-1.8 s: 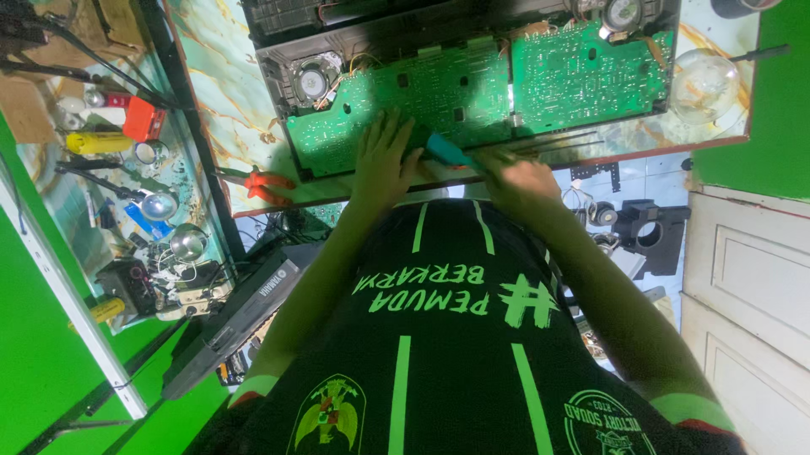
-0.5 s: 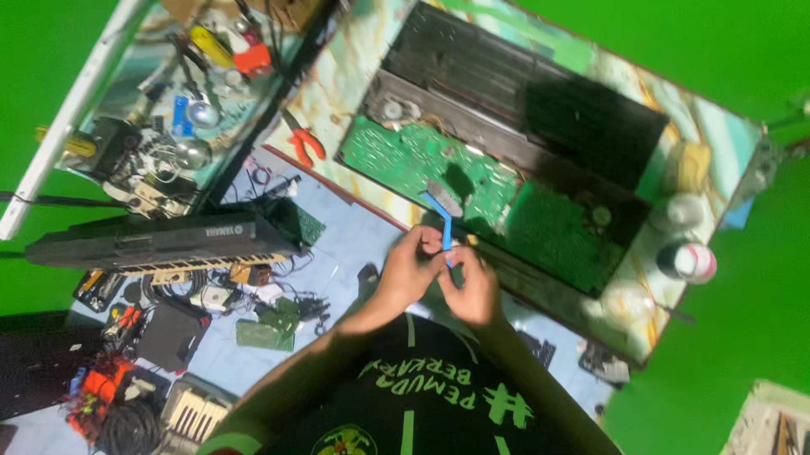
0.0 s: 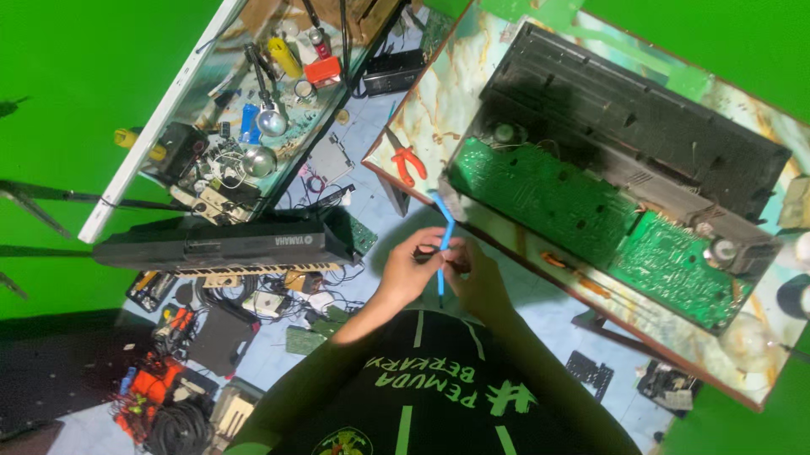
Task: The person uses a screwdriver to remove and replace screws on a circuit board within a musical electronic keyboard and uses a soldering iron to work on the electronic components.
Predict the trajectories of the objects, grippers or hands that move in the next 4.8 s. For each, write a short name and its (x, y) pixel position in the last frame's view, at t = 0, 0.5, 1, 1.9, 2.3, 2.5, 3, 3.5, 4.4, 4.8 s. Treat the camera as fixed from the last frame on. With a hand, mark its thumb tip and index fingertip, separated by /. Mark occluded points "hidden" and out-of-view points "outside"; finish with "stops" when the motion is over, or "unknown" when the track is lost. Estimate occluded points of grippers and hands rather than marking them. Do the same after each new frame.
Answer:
blue-handled wire brush: (447, 235) (435, 164) (433, 130) (441, 115) (440, 125) stops
left hand: (443, 256)/(445, 234) (429, 186)/(427, 167) (429, 140)/(428, 121) (441, 120)/(435, 115) (440, 106)/(438, 110) (452, 110)/(456, 111) (518, 171)/(515, 170) (593, 286)/(587, 284) (564, 280)/(572, 274) (558, 280)/(564, 273)
right hand: (446, 267)/(452, 244) (431, 221)/(431, 205) (423, 169)/(431, 163) (434, 143)/(438, 151) (472, 121)/(470, 124) (492, 136)/(495, 134) (566, 224)/(569, 223) (651, 350)/(648, 348) (607, 315)/(607, 306) (604, 315)/(609, 307)

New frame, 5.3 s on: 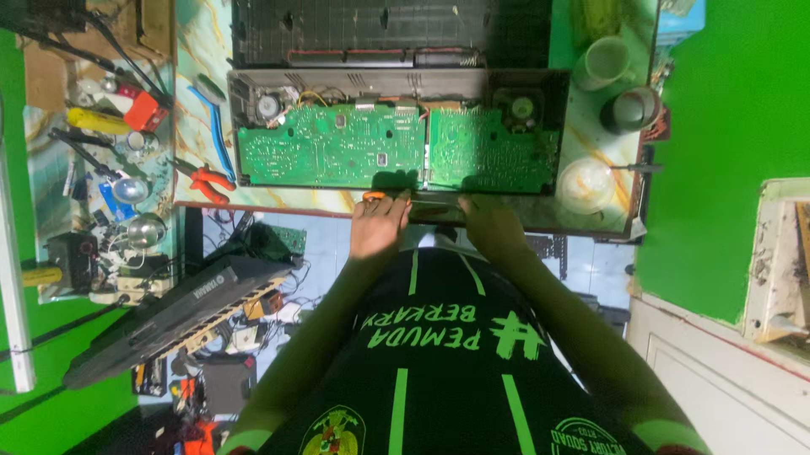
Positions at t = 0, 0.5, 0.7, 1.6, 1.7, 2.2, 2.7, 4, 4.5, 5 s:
long orange-and-black screwdriver: (411, 198) (521, 241) (527, 244) (507, 215) (504, 213) (432, 208) (243, 235) (142, 118) (121, 76) (116, 90)
left hand: (404, 210)/(405, 194) (454, 243)/(452, 211) (443, 242)/(446, 223) (423, 232)/(423, 226) (421, 228)/(422, 224) (347, 233)/(344, 230) (170, 291)/(171, 289) (21, 140)/(22, 135) (20, 32)/(31, 30) (25, 14)/(39, 14)
right hand: (469, 210)/(464, 202) (463, 235)/(466, 217) (462, 244)/(458, 229) (494, 217)/(489, 207) (491, 216)/(485, 208) (418, 209)/(414, 206) (245, 240)/(245, 237) (160, 109)/(156, 113) (123, 74)/(127, 75) (114, 87)/(121, 91)

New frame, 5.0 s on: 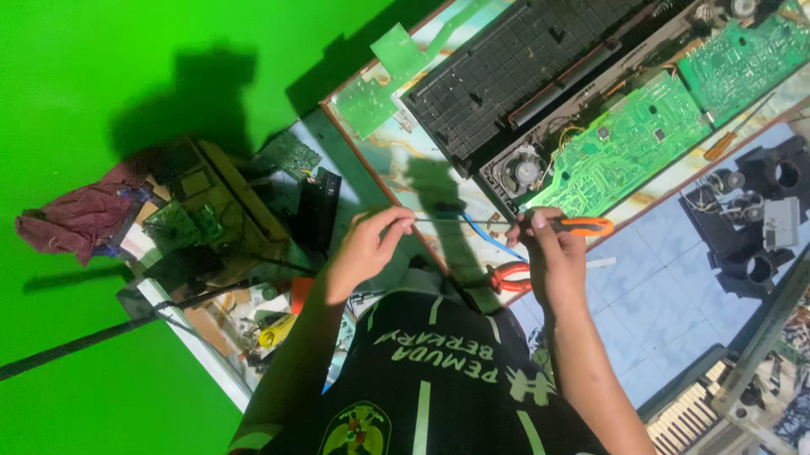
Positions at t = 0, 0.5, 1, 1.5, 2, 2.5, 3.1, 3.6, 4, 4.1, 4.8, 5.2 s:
long orange-and-black screwdriver: (521, 224) (496, 198) (437, 185) (440, 185) (449, 183) (442, 182) stops
left hand: (408, 221)/(413, 215) (387, 170)/(388, 162) (360, 110)/(361, 101) (376, 105)/(380, 104) (380, 129)/(381, 125) (384, 135)/(387, 128) (382, 108)/(395, 81) (379, 124)/(399, 81) (376, 117)/(396, 72) (377, 115)/(396, 68) (378, 119)/(394, 82) (379, 123)/(398, 94)
right hand: (538, 217)/(528, 220) (514, 194)/(525, 181) (449, 193)/(463, 189) (441, 179)/(450, 176) (451, 175)/(458, 170) (449, 185)/(456, 176) (402, 139)/(410, 127) (409, 163)/(414, 149) (419, 171)/(425, 152) (419, 172)/(426, 149) (428, 185)/(433, 171) (419, 174)/(431, 164)

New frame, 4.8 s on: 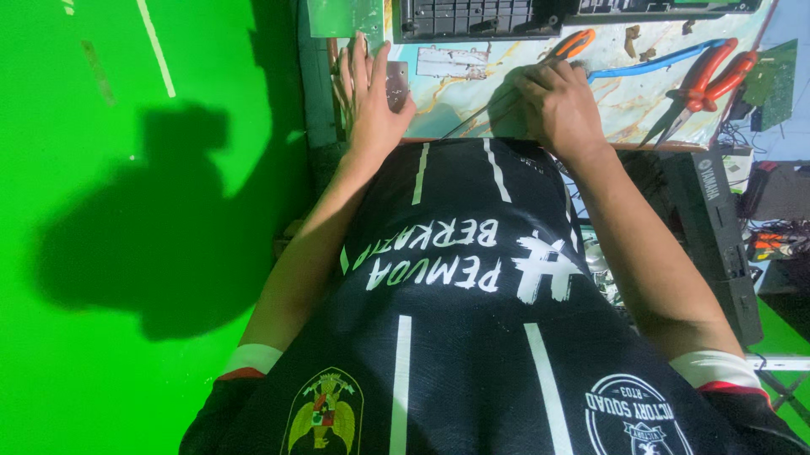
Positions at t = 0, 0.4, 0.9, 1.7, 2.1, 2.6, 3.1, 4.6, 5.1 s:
small green circuit board: (382, 86) (383, 85) (378, 90) (377, 104) (378, 89) (373, 74) (388, 93) stops
left hand: (406, 97)/(384, 46) (410, 96)/(396, 50) (418, 99)/(393, 49) (397, 139)/(392, 80) (391, 124)/(393, 89) (373, 101)/(381, 85) (398, 123)/(400, 99) unknown
right hand: (528, 101)/(519, 81) (509, 101)/(510, 77) (484, 96)/(481, 77) (487, 109)/(484, 66) (472, 110)/(472, 83) (483, 122)/(479, 95) (510, 116)/(511, 99) (538, 42)/(536, 39) (538, 45)/(534, 38)

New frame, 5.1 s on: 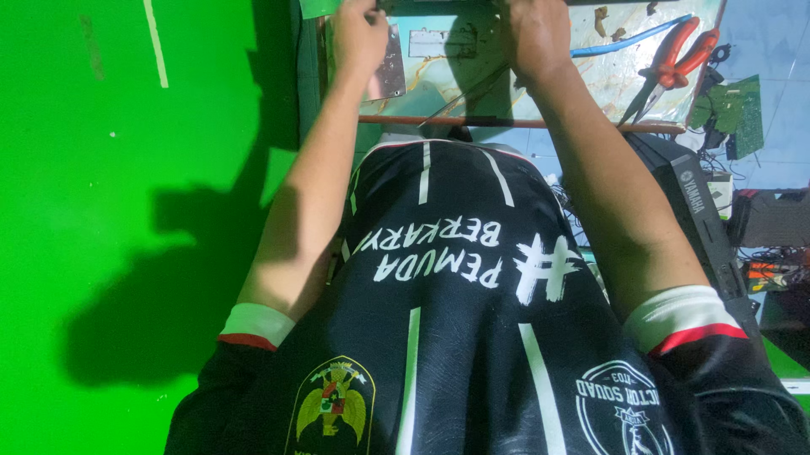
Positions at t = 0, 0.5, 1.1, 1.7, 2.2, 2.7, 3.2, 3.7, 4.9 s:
left hand: outside (394, 8)/(388, 8) (399, 6)/(397, 3) (427, 28)/(427, 21) (450, 45)/(451, 34) (443, 46)/(443, 37) (446, 46)/(451, 30) (436, 45)/(437, 41) (428, 50)/(431, 16)
right hand: (514, 17)/(510, 9) (506, 23)/outside (510, 32)/outside (516, 32)/outside (494, 61)/(482, 39) (474, 60)/(463, 47) (472, 63)/(463, 41) (480, 69)/(480, 43) (475, 42)/(454, 11)

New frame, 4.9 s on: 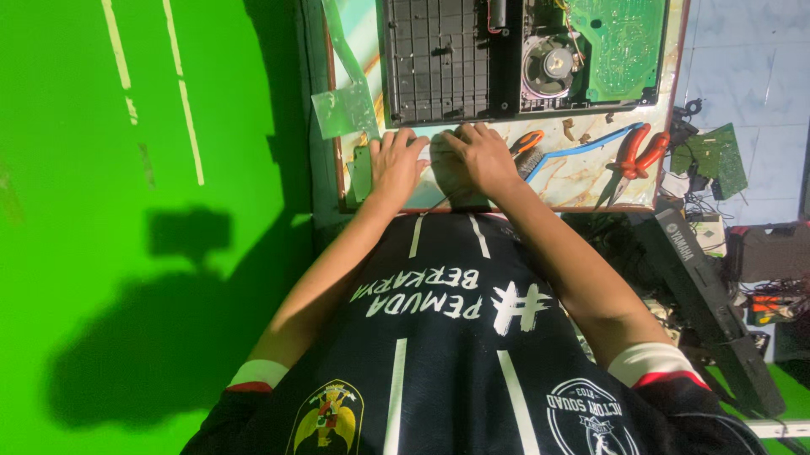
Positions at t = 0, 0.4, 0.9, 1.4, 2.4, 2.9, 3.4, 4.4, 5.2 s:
flat white-grey rectangular strip: (438, 147) (436, 151) (456, 151) (446, 150) (539, 151) (700, 165) (694, 151) (682, 120) outside
left hand: (427, 163)/(427, 140) (426, 162)/(429, 141) (428, 162)/(428, 141) (428, 157)/(428, 143) (501, 149)/(497, 148) (649, 168)/(643, 160) (679, 137)/(696, 131) (655, 156)/(648, 158) outside
right hand: (465, 155)/(447, 133) (459, 159)/(443, 148) (490, 166)/(485, 135) (475, 163)/(468, 143) (582, 153)/(575, 151) (761, 167)/(745, 162) (777, 128)/(751, 103) (735, 78)/(704, 64) outside

